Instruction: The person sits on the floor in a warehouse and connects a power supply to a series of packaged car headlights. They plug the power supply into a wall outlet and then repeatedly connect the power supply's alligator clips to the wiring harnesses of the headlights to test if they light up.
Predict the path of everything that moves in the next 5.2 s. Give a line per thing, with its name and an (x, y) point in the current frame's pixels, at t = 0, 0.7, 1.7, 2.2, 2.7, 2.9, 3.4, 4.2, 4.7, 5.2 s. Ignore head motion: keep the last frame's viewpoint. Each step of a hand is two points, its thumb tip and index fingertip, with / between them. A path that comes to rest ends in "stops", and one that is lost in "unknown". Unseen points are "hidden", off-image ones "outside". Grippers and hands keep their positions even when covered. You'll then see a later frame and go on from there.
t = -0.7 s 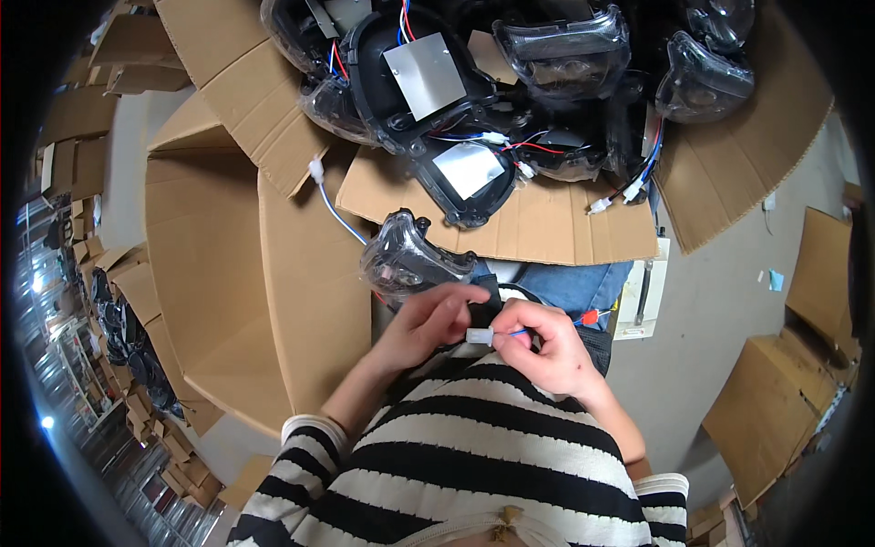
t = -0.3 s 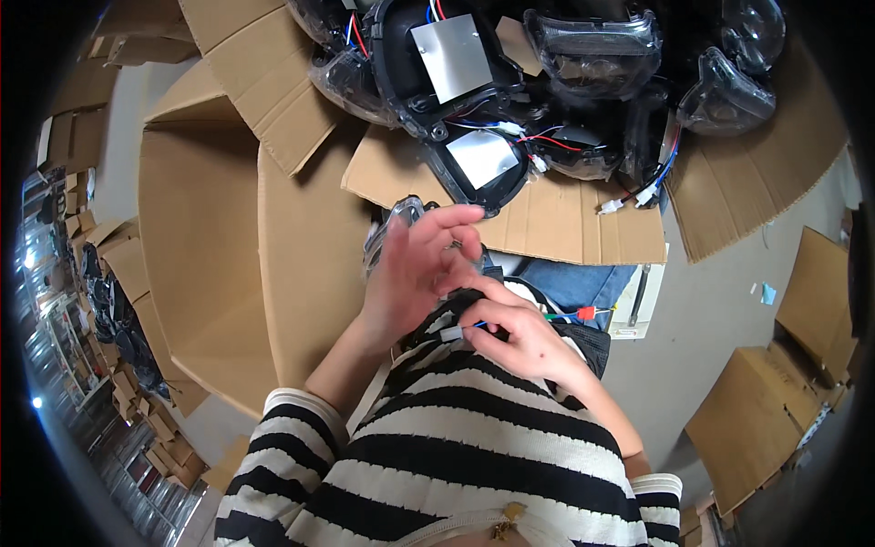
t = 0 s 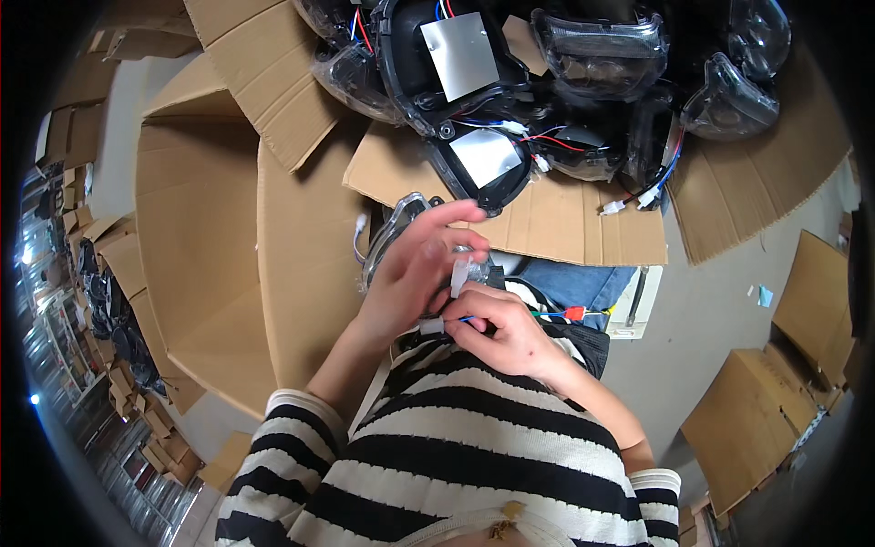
clear-lens headlight in plastic wrap: (399, 239) (423, 247) (423, 258) (196, 233) hidden hidden hidden hidden hidden hidden
white power supply test connector with wires: (432, 325) (497, 303) (526, 318) (511, 321) (524, 305) (529, 311) (530, 313) (545, 328) (547, 337) (580, 343)
black-backed headlight with metal plate: (451, 59) (451, 59) (451, 59) (451, 59) (451, 59) (451, 59) (486, 85) (640, 147) (604, 177) (563, 166)
left hand: (449, 241)/(468, 212) (442, 279)/(452, 292) (246, 294)/(272, 301) (159, 221)/(168, 222) (250, 87)/(259, 95) outside (482, 76)/(501, 79) (625, 16)/(594, 3) (592, 306)/(586, 272) (554, 306)/(546, 332)
right hand: (455, 330)/(455, 325) (518, 306)/(513, 299) (543, 324)/(547, 323) (530, 327)/(531, 324) (543, 314)/(544, 311) (548, 320)/(552, 317) (548, 321)/(549, 318) (562, 335)/(563, 333) (564, 343)/(565, 340) (588, 350)/(589, 348)

